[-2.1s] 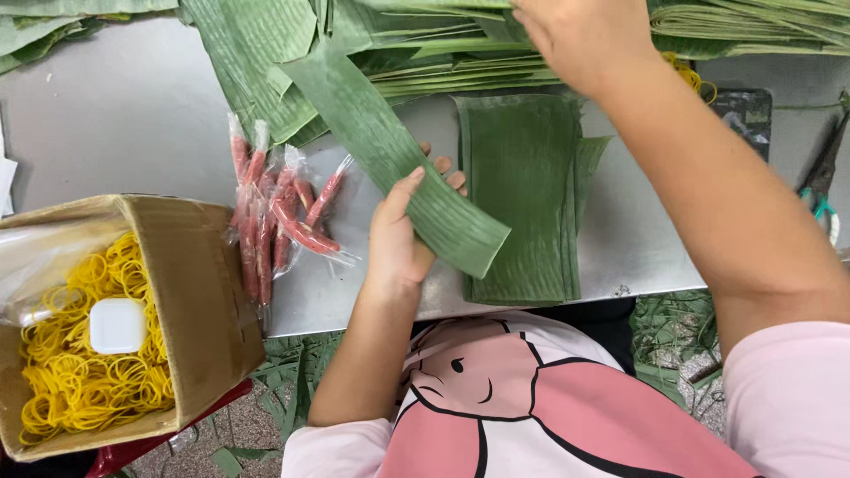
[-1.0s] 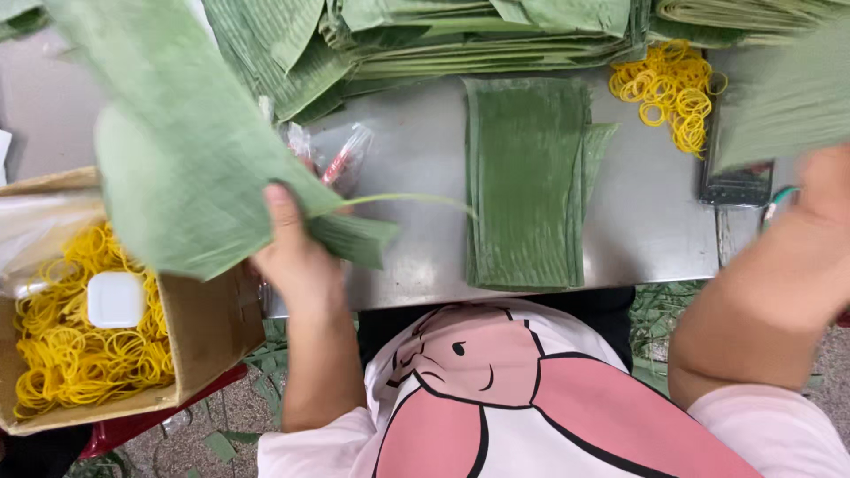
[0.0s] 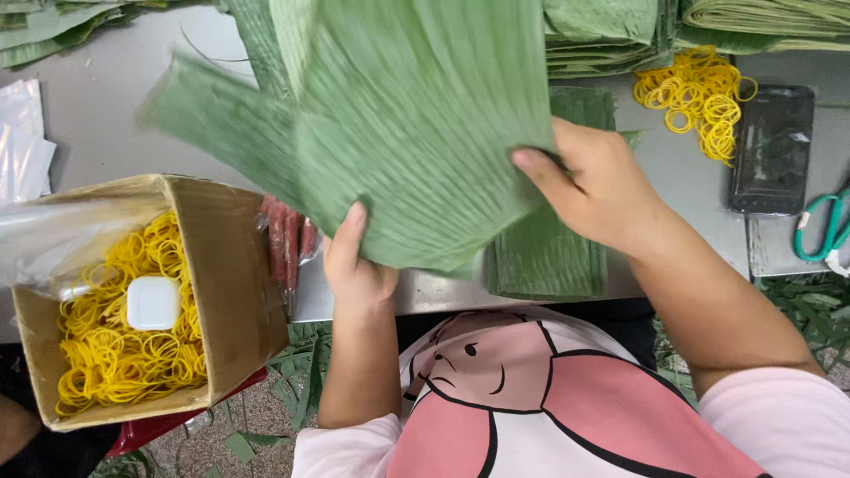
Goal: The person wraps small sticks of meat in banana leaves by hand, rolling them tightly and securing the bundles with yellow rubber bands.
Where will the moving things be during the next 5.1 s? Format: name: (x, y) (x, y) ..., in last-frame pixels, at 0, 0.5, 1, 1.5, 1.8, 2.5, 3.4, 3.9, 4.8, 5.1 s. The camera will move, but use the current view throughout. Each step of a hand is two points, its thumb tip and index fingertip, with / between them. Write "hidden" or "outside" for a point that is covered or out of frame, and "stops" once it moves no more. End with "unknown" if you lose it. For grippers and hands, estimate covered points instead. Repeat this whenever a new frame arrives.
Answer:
teal-handled scissors: (834, 212) (834, 212) (834, 212) (834, 212) (834, 212) (836, 272) (728, 388) (833, 225) outside outside
layered banana leaf strips: (292, 153) (344, 131) (417, 146) (599, 199) (413, 126) (516, 181) (659, 260) (585, 186) (549, 300) (626, 210)
broad ribbed banana leaf: (432, 119) (833, 142) hidden hidden hidden hidden hidden hidden hidden hidden
narrow banana leaf scrap: hidden hidden hidden (668, 179) (694, 335) hidden hidden hidden hidden hidden
left hand: (366, 210)/(358, 168) (344, 139)/(364, 116) (441, 159)/(441, 134) (594, 257)/(597, 243) (438, 124)/(453, 109) (560, 197)/(562, 196) (689, 317)/(691, 297) (568, 245)/(570, 208) (558, 318)/(547, 299) (452, 218)/(440, 188)
right hand: (523, 157)/(517, 138) (711, 216)/(702, 216) (583, 262)/(619, 289) (606, 265)/(601, 246) (691, 361)/(667, 350) (800, 303)/outside (713, 378)/(684, 383) (781, 250)/(823, 234) (557, 292)/(583, 281) (625, 238)/(626, 215)

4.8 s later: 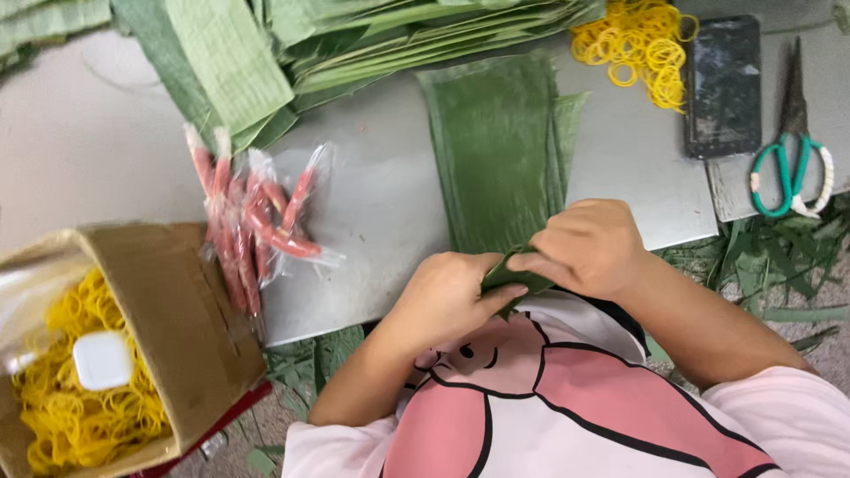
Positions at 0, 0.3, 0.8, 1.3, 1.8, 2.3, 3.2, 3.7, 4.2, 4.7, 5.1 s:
layered banana leaf strips: (511, 276) (565, 173) (490, 173) (492, 167) (492, 169) (494, 171) (496, 214) (499, 200) hidden hidden hidden
plastic-wrapped meat stick: (300, 195) (300, 195) (396, 212) (492, 202) (500, 201) hidden hidden hidden hidden hidden hidden
banana leaf wrapper for a bundle: (494, 157) (494, 157) (494, 157) (494, 157) (494, 157) (494, 157) (494, 157) (494, 157) (521, 182) (501, 140) (497, 108)
left hand: (520, 293)/(508, 276) (396, 210)/(377, 182) (404, 224)/(399, 214) (451, 199)/(464, 205) (480, 246)/(484, 211) (481, 217)/(482, 194) (490, 250)/(493, 232) (492, 215)/(489, 196) (483, 191)/(480, 172) (478, 168)/(476, 121) (480, 137)/(474, 87)
right hand: (517, 268)/(541, 252) (566, 203)/(559, 179) (500, 221)/(476, 195) (522, 203)/(526, 218) (511, 237)/(504, 205) (511, 214)/(511, 188) (523, 248)/(508, 213) (508, 239)/(502, 207) (506, 206)/(499, 182) (497, 166)/(494, 121) (502, 148)/(506, 95)

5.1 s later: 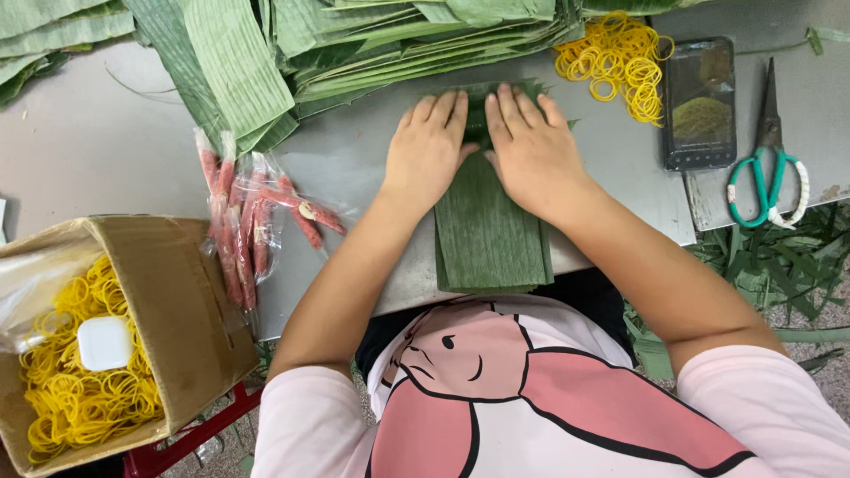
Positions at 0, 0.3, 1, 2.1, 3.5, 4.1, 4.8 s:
banana leaf wrapper for a bundle: (475, 117) (472, 98) (522, 215) (577, 250) (582, 243) (572, 227) (529, 214)
yellow rubber band: hidden hidden hidden hidden hidden (650, 100) (534, 168)
left hand: (471, 145)/(464, 97) (473, 114)/(461, 65) (511, 231)/(515, 189) (509, 283)/(529, 203) (534, 271)/(543, 221) (555, 280)/(512, 185) (517, 288)/(489, 172)
right hand: (492, 155)/(495, 104) (493, 113)/(489, 83) (529, 280)/(520, 212) (513, 284)/(504, 268) (562, 231)/(544, 221) (626, 102)/(621, 87) (555, 172)/(555, 158)

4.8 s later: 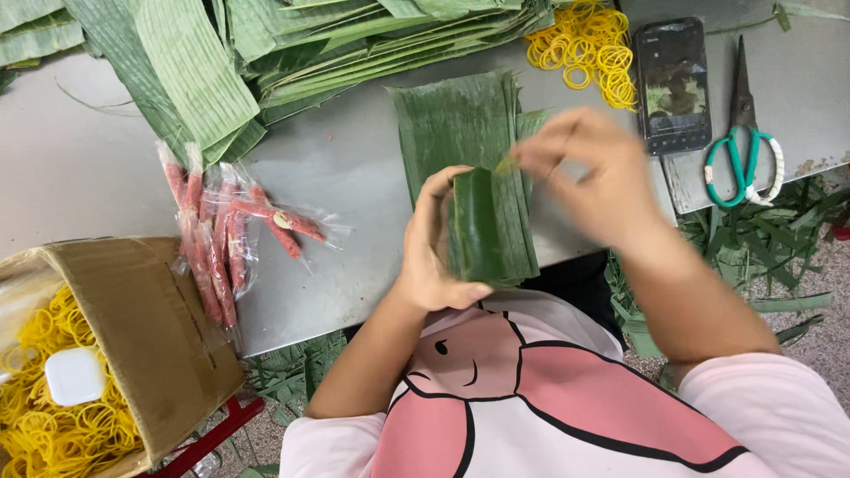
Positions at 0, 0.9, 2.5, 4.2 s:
banana leaf wrapper for a bundle: (475, 226) (414, 199) (325, 172) hidden
yellow rubber band: (506, 165) (440, 241) (326, 171) hidden
pointed banana leaf pieces: hidden hidden (435, 19) (350, 170)
left hand: (493, 289)/(460, 172) (414, 238)/(430, 172) (390, 219)/(345, 152) (361, 176)/(369, 143)
right hand: (527, 168)/(526, 154) (496, 295)/(496, 279) (474, 73)/(461, 53) (499, 19)/outside

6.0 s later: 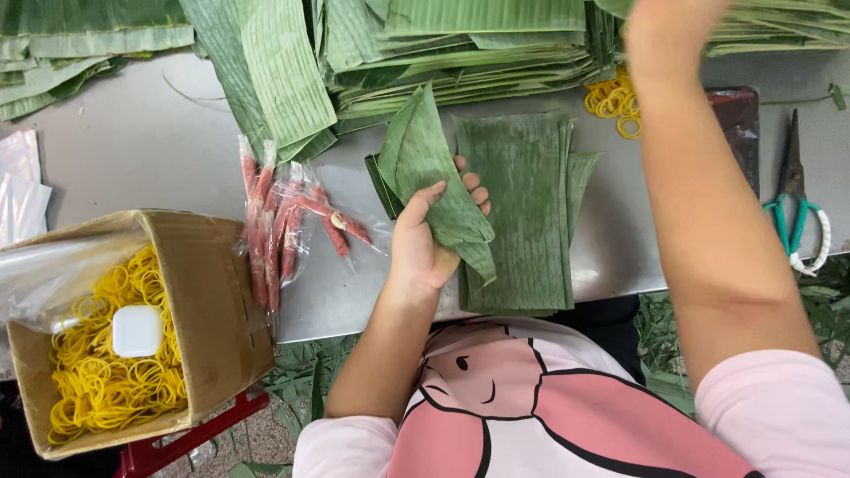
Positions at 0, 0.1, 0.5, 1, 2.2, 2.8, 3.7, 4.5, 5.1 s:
teal-handled scissors: (793, 197) (793, 197) (793, 197) (793, 197) (785, 224) (760, 390) outside stops
plastic-wrapped meat stick: (332, 216) (332, 216) (332, 216) (332, 216) (332, 216) (332, 216) (332, 216) (332, 216) (361, 214)
pointed banana leaf pieces: (433, 179) (433, 178) (406, 101) (115, 310) (579, 212) (677, 339) (645, 286) (583, 309) (535, 213)
wide yellow-edged banana leaf: hidden (654, 20) (539, 109) (627, 45) (542, 57) stops
left hand: (438, 188)/(457, 163) (437, 179)/(458, 157) (458, 127)/(463, 118) (34, 283)/(77, 281) (535, 255)/(553, 237) (608, 352)/(630, 341) (578, 308)/(602, 284) (550, 314)/(554, 304) (357, 221)/(365, 195)

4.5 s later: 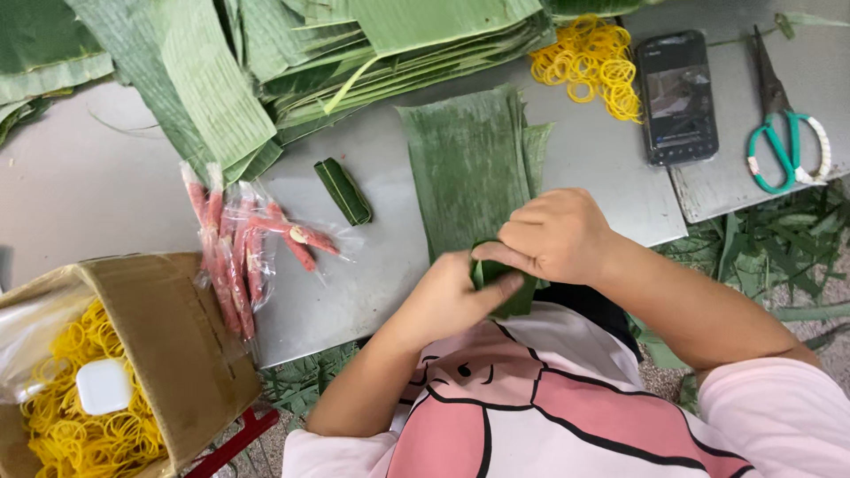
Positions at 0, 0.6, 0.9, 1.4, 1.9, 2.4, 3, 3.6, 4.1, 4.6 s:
plastic-wrapped meat stick: (295, 232) (309, 218) (317, 217) (461, 209) (468, 216) (477, 203) (455, 211) (472, 221) (479, 227) (481, 224)
pointed banana leaf pieces: (502, 279) (446, 187) (451, 186) (466, 176) (466, 176) (466, 176) (466, 176) (466, 176) (466, 176) (481, 192)
left hand: (511, 287)/(514, 276) (306, 226)/(308, 198) (304, 231)/(301, 213) (463, 221)/(463, 209) (467, 225)/(468, 218) (475, 228)/(476, 215) (455, 218)/(465, 219) (438, 212)/(453, 210) (452, 221)/(437, 223) (473, 245)/(473, 222)
right hand: (485, 255)/(531, 245) (485, 222)/(453, 208) (473, 253)/(461, 227) (487, 232)/(478, 217) (484, 242)/(479, 216) (493, 221)/(476, 199) (478, 232)/(467, 199) (500, 229)/(506, 230) (507, 234)/(528, 240) (496, 251)/(491, 227)

